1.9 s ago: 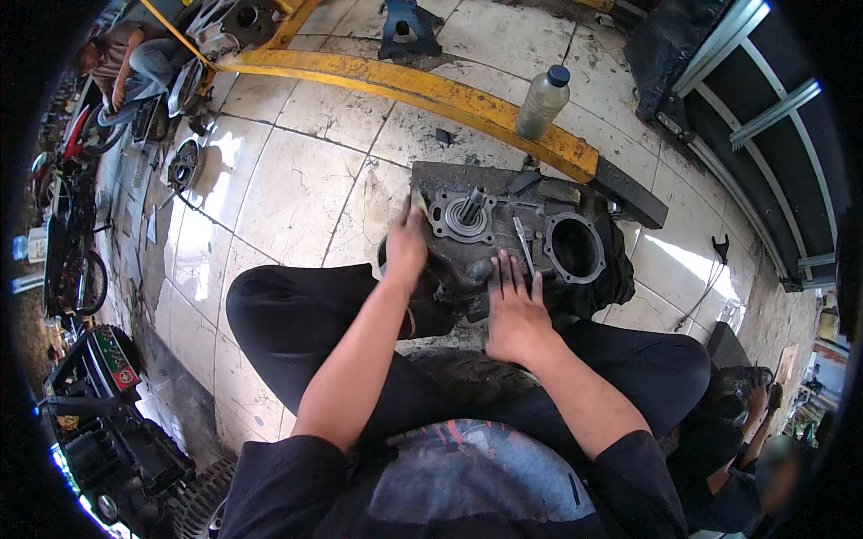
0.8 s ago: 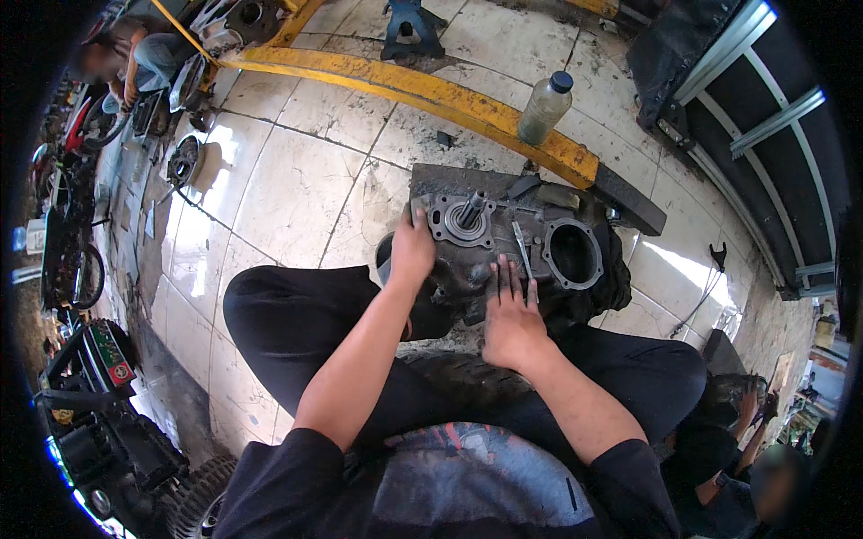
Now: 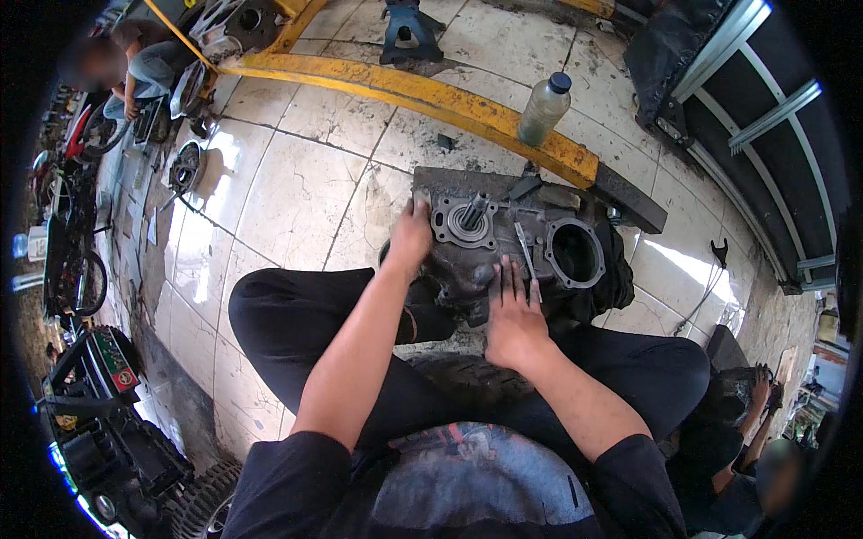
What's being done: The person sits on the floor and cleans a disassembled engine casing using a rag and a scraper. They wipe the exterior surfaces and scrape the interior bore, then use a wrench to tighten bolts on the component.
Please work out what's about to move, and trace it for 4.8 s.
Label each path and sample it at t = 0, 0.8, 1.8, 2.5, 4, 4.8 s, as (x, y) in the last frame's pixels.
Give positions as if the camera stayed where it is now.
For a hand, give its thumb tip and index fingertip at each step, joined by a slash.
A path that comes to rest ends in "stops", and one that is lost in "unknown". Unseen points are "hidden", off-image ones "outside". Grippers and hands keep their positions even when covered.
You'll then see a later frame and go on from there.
dark abrasive cloth strip: (419, 199) (424, 221) (417, 235) (421, 227) (453, 258) (446, 250)
left hand: (420, 204)/(414, 203) (425, 219)/(416, 220) (416, 235)/(410, 228) (423, 226)/(410, 210) (440, 257)/(432, 240) (426, 262)/(447, 250)

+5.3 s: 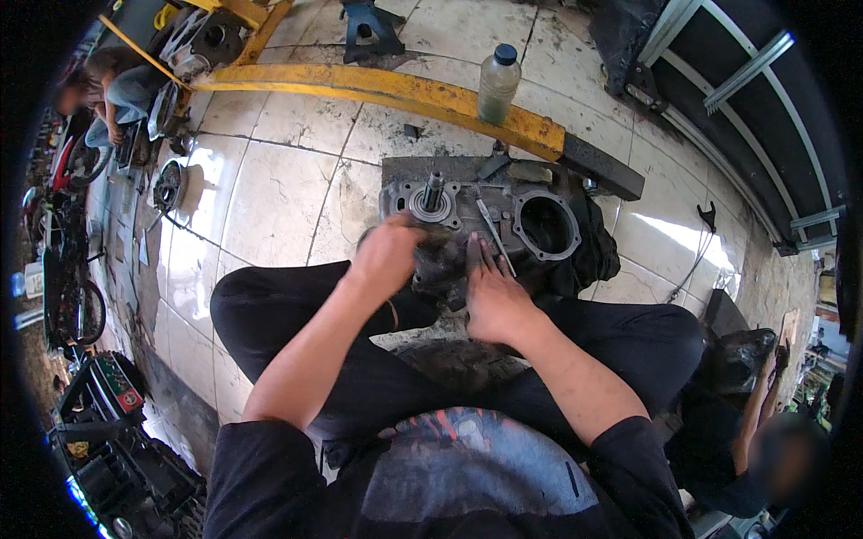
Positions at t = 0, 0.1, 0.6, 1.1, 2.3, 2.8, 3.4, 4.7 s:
dark abrasive cloth strip: (431, 236) (409, 233) (434, 245) (439, 251) (455, 234) (425, 229) (460, 233) (469, 241)
left hand: (400, 245)/(420, 232) (388, 244)/(407, 233) (416, 258)/(425, 249) (421, 264)/(428, 259) (431, 241)/(451, 231) (405, 235)/(422, 225) (433, 248)/(449, 240) (388, 240)/(397, 209)
right hand: (477, 311)/(479, 238) (479, 311)/(485, 238) (475, 311)/(479, 240) (481, 307)/(480, 241) (474, 315)/(481, 242) (479, 312)/(487, 238) (477, 300)/(493, 227) (466, 284)/(466, 247)

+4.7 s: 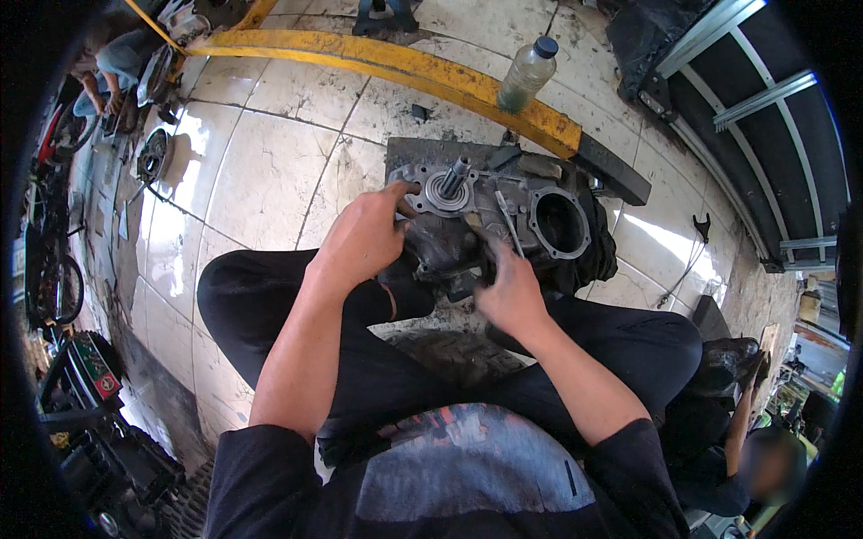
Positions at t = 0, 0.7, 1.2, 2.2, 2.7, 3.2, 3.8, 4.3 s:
dark abrasive cloth strip: (481, 229) (473, 223) (477, 224) (531, 206) (491, 225) (497, 236) (514, 214) (477, 225)
left hand: (398, 223)/(409, 190) (384, 223)/(405, 187) (387, 227)/(407, 188) (375, 219)/(385, 188) (409, 211)/(406, 189) (410, 216)/(412, 187) (418, 219)/(422, 201) (474, 238)/(473, 209)
right hand: (476, 274)/(477, 235) (485, 278)/(459, 232) (477, 283)/(462, 231) (532, 270)/(530, 210) (486, 281)/(488, 215) (464, 298)/(498, 226) (518, 239)/(525, 210) (490, 246)/(490, 228)

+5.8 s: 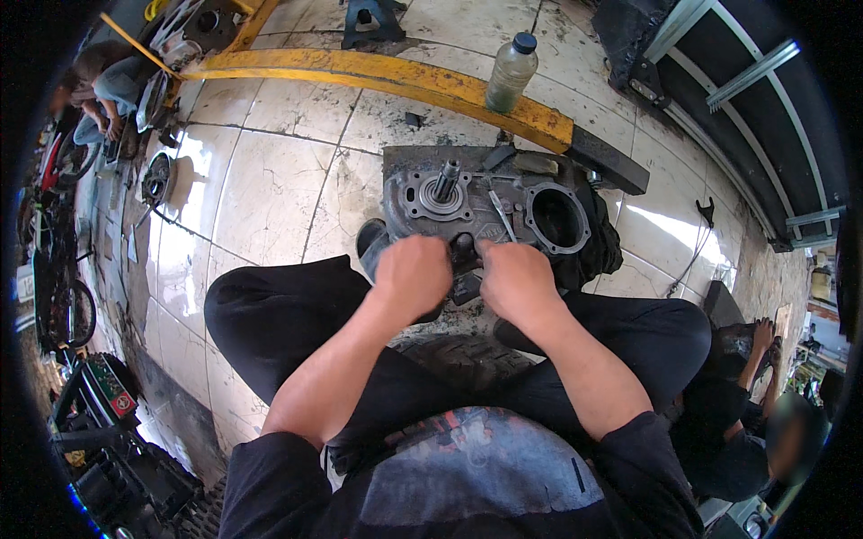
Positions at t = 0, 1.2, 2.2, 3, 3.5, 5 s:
left hand: (437, 260)/(431, 259) (446, 275)/(444, 271) (450, 282)/(444, 278) (461, 282)/(449, 282) (434, 258)/(429, 259) (441, 260)/(428, 262)

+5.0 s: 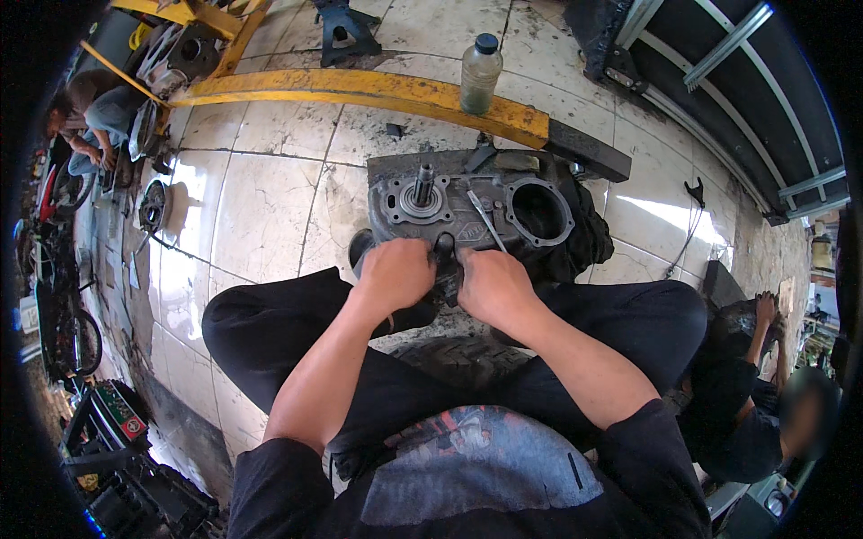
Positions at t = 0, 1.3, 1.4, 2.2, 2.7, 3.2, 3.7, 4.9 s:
left hand: (427, 262)/(416, 265) (431, 281)/(427, 282) (430, 281)/(426, 281) (428, 267)/(424, 269) (442, 283)/(435, 287) (420, 263)/(415, 263) (416, 263)/(421, 256) (439, 274)/(429, 277)
right hand: (469, 274)/(468, 265) (472, 253)/(472, 251) (472, 255)/(472, 252) (475, 277)/(474, 272) (472, 258)/(472, 248) (468, 276)/(471, 267) (459, 280)/(465, 276) (476, 269)/(474, 263)

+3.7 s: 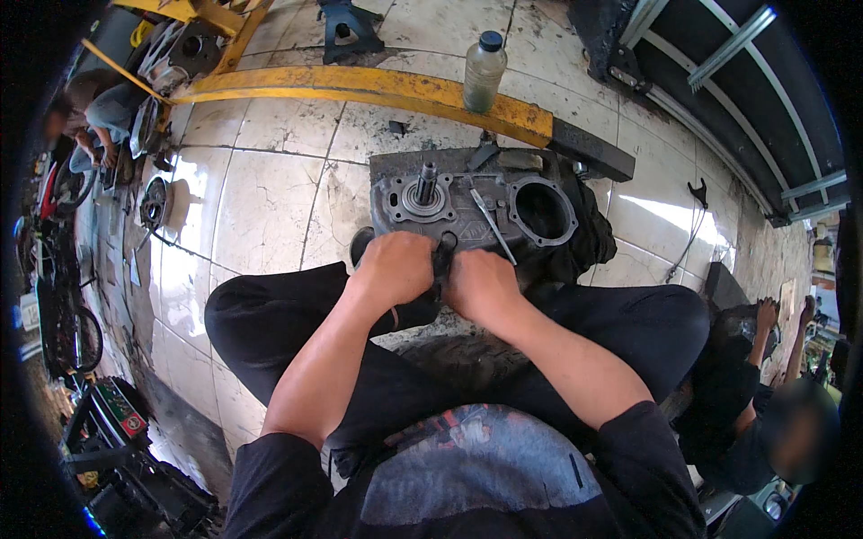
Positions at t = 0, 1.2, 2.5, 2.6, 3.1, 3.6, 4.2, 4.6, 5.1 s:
dark abrasive cloth strip: (445, 252) (452, 252) (453, 248) (453, 248) (448, 247) (418, 277) (452, 264) (439, 259) (449, 256)
left hand: (417, 264)/(422, 257) (440, 276)/(430, 278) (434, 287)/(431, 285) (433, 291)/(429, 289) (426, 270)/(423, 270) (410, 275)/(402, 277) (425, 285)/(414, 287) (419, 258)/(410, 254) (424, 258)/(414, 251)
right hand: (460, 281)/(466, 278) (477, 270)/(476, 264) (476, 255)/(476, 250) (473, 259)/(472, 252) (482, 278)/(482, 272) (502, 254)/(507, 244) (474, 265)/(481, 248) (471, 255)/(470, 243) (483, 247)/(479, 234)

